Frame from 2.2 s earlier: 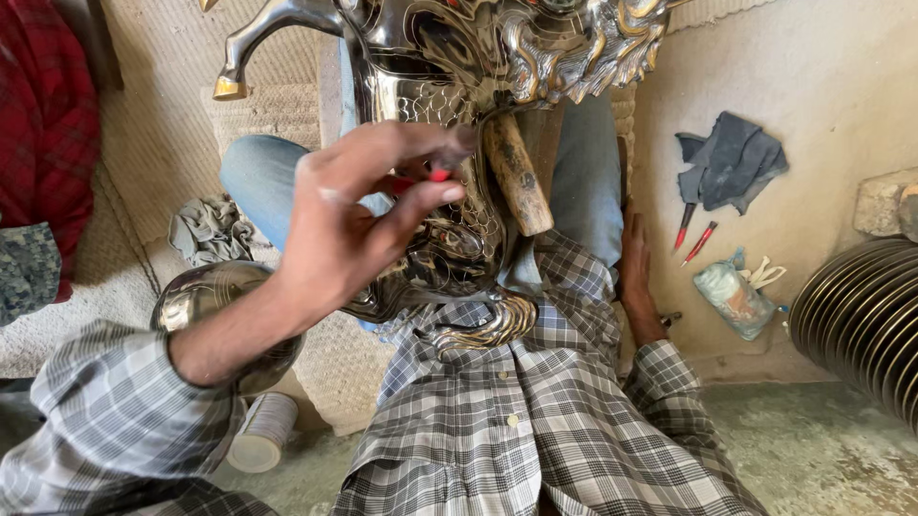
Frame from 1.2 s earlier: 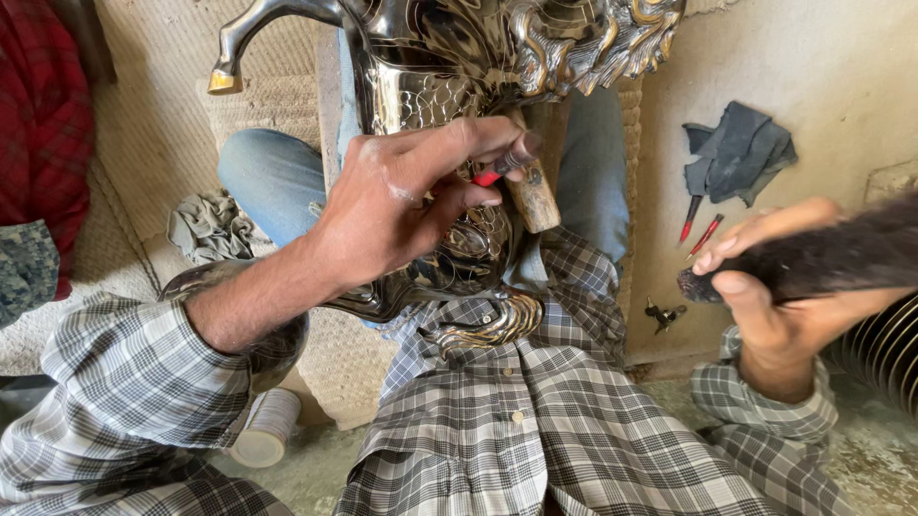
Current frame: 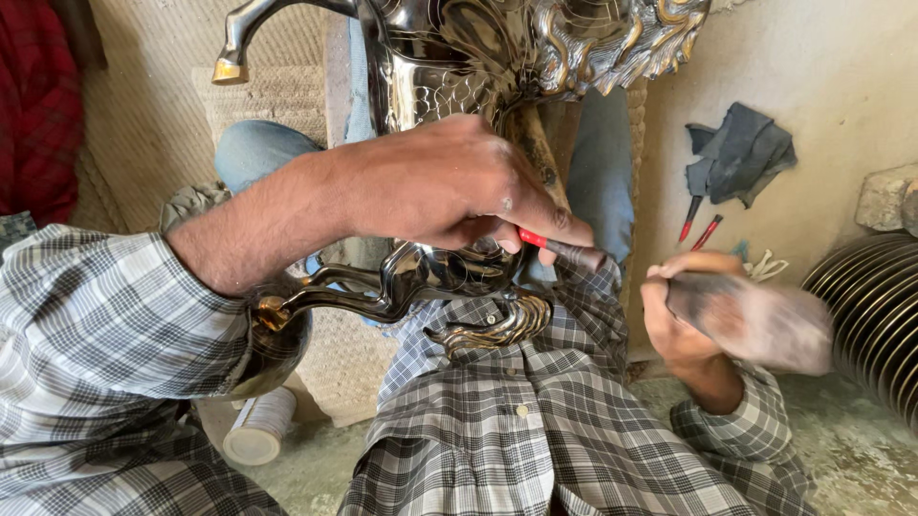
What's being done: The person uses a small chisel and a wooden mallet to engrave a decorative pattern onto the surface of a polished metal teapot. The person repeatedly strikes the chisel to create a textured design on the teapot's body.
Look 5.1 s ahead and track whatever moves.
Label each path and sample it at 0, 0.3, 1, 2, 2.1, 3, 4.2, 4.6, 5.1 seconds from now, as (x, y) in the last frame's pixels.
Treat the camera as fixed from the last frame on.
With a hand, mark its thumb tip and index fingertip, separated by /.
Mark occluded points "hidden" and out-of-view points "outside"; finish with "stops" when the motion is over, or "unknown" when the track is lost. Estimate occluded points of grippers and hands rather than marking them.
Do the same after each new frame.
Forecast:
small red-banded metal chisel: (556, 247) (553, 263) (550, 182) (451, 151) (425, 166) (489, 161) (542, 177) (535, 199) (459, 148)
dark wooden mallet: (743, 318) (772, 374) (809, 238) (763, 77) (584, 96) (644, 99) (681, 215) (684, 202) (667, 80)
left hand: (520, 238)/(590, 242) (508, 247)/(583, 264) (494, 188)/(577, 151) (446, 157)/(440, 114) (436, 158)/(422, 121) (461, 164)/(482, 126) (500, 187)/(567, 157) (460, 183)/(553, 169) (450, 153)/(453, 120)
right hand: (660, 268)/(703, 255) (673, 265)/(713, 266) (686, 250)/(815, 250) (720, 108)/(751, 15) (758, 47)/outside (724, 144)/(744, 73) (676, 235)/(731, 229) (713, 215)/(739, 233) (727, 155)/(729, 75)

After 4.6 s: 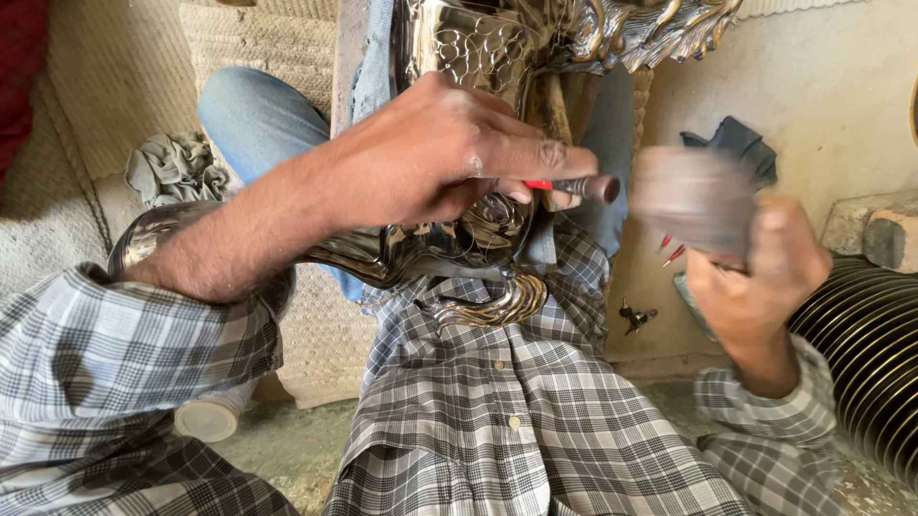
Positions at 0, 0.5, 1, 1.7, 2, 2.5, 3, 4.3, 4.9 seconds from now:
small red-banded metal chisel: (565, 185) (494, 123) (441, 149) (489, 152) (490, 160) (522, 190) (538, 265) (552, 240) (543, 191)
dark wooden mallet: (699, 205) (709, 78) (581, 85) (704, 245) (688, 258) (651, 234) (673, 372) (700, 329) (788, 313)
left hand: (484, 163)/(593, 154) (479, 130)/(495, 91) (451, 148)/(414, 127) (475, 172)/(501, 128) (467, 172)/(505, 125) (472, 173)/(554, 168) (485, 210)/(572, 261) (500, 206)/(599, 235) (454, 173)/(563, 159)
right hand: (717, 222)/(762, 235) (751, 161)/(783, 75) (693, 124)/(620, 44) (660, 288)/(755, 267) (678, 301)/(768, 299) (666, 294)/(729, 258) (615, 298)/(662, 312) (630, 283)/(709, 300) (679, 280)/(796, 283)

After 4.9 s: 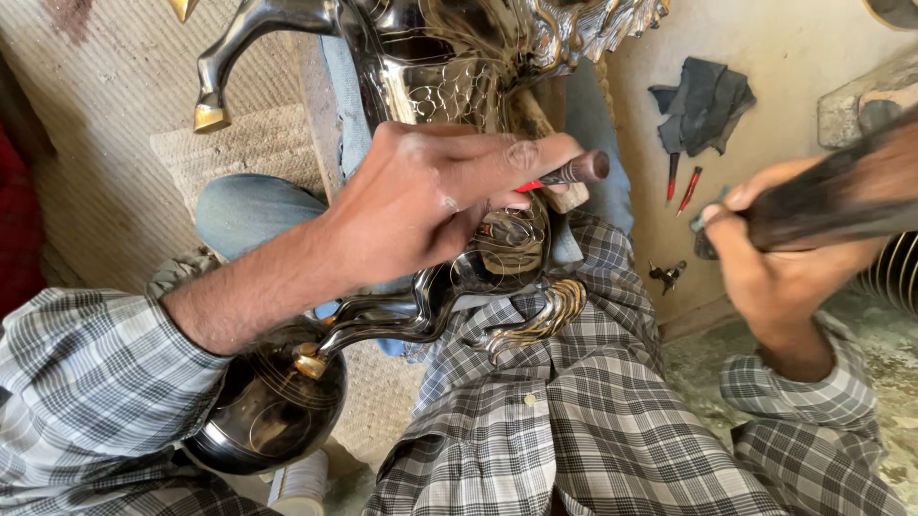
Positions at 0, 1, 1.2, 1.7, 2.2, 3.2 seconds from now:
small red-banded metal chisel: (556, 176) (462, 199) (444, 201) (555, 189) (574, 213) (599, 238)
dark wooden mallet: (832, 193) (658, 168) (640, 164) (738, 150) (819, 216) (728, 271)
left hand: (467, 194)/(566, 141) (489, 212)/(456, 197) (485, 209)/(440, 197) (508, 194)/(557, 161) (487, 203)/(593, 187) (537, 208)/(631, 208)
right hand: (710, 206)/(828, 163) (780, 185)/(765, 146) (814, 191)/(725, 139) (810, 180)/(835, 109) (750, 207)/(819, 186) (666, 223)/(767, 229)

